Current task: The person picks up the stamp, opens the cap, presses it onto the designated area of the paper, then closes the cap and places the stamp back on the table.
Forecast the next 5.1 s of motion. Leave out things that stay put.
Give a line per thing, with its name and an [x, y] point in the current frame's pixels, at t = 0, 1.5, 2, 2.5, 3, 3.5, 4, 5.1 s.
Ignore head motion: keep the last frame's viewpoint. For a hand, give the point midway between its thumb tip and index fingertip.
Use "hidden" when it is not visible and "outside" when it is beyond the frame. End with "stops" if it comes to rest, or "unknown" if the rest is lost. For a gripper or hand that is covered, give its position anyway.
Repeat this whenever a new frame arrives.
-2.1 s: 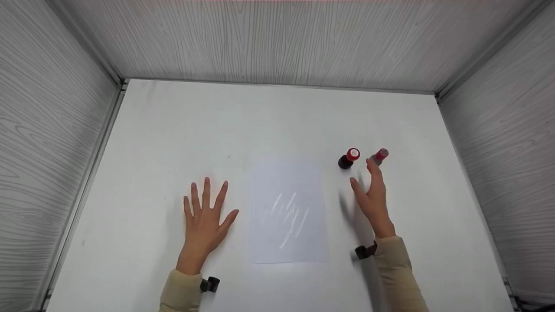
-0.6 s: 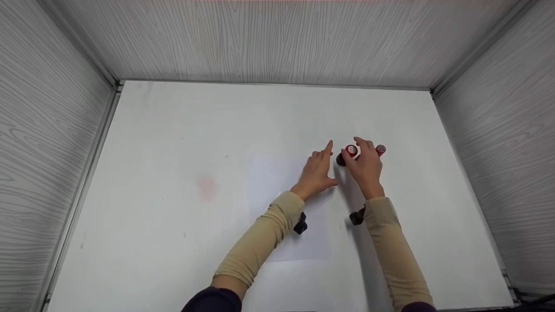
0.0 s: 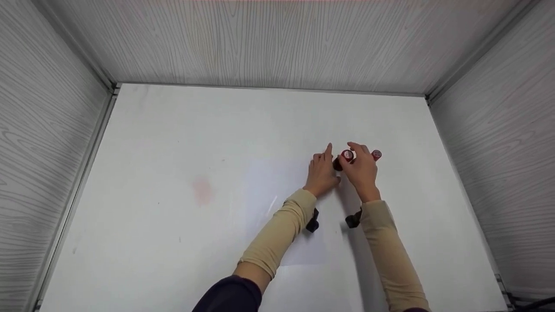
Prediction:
red and black stamp: [345, 158] [350, 155] [351, 158] [342, 166] [320, 182] [302, 193] [298, 189] [280, 161]
black stamp cap: [337, 166] [340, 165] [342, 169] [332, 177] [310, 190] [293, 201] [272, 210] [280, 218]
left hand: [331, 157] [333, 149] [335, 153] [325, 163] [305, 176] [289, 188] [268, 201] [277, 210]
right hand: [340, 146] [343, 145] [344, 146] [333, 156] [309, 175] [290, 187] [286, 183] [271, 153]

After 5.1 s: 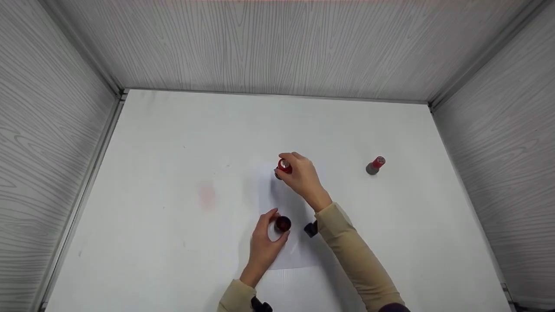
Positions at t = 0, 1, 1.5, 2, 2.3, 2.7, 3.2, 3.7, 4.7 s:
right hand: [274, 159] [271, 163] [262, 155] stops

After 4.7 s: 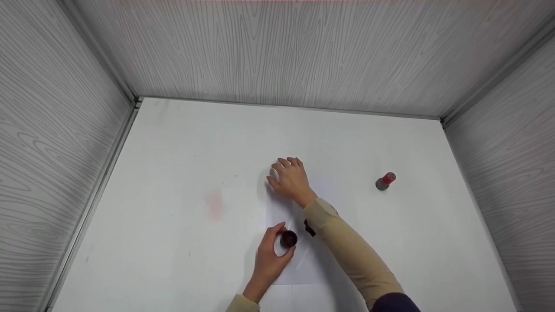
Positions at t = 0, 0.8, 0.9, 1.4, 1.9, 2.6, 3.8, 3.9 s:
right hand: [267, 167] [267, 168] [267, 167] [268, 166] [270, 158] [282, 176] [293, 180] [292, 186]

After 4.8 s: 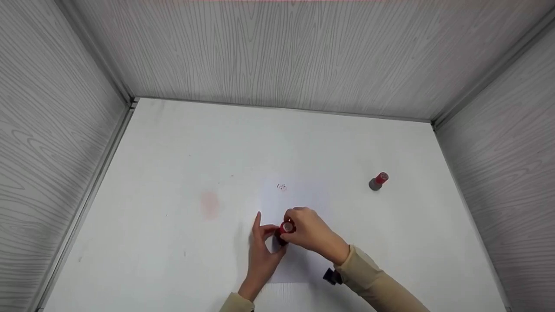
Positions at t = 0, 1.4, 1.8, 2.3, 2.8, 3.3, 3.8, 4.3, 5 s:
red and black stamp: [286, 230] [287, 229] [286, 228] [285, 227] [266, 203] [238, 180] [239, 174] stops
black stamp cap: [281, 240] [281, 240] [281, 240] [281, 238] [265, 212] [241, 189] [239, 184] stops
left hand: [269, 223] [272, 226] [273, 225] [274, 225] [257, 200] [234, 181] [234, 176] [236, 177] [228, 183]
right hand: [278, 223] [279, 225] [278, 223] [277, 222] [281, 200] [313, 202] [326, 206] [327, 206] [350, 190]

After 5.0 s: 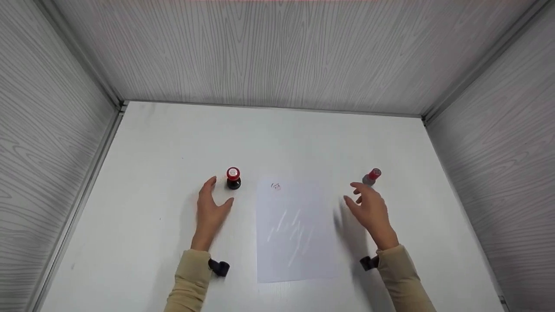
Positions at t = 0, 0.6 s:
left hand: [222, 184] [272, 240]
right hand: [343, 187] [369, 162]

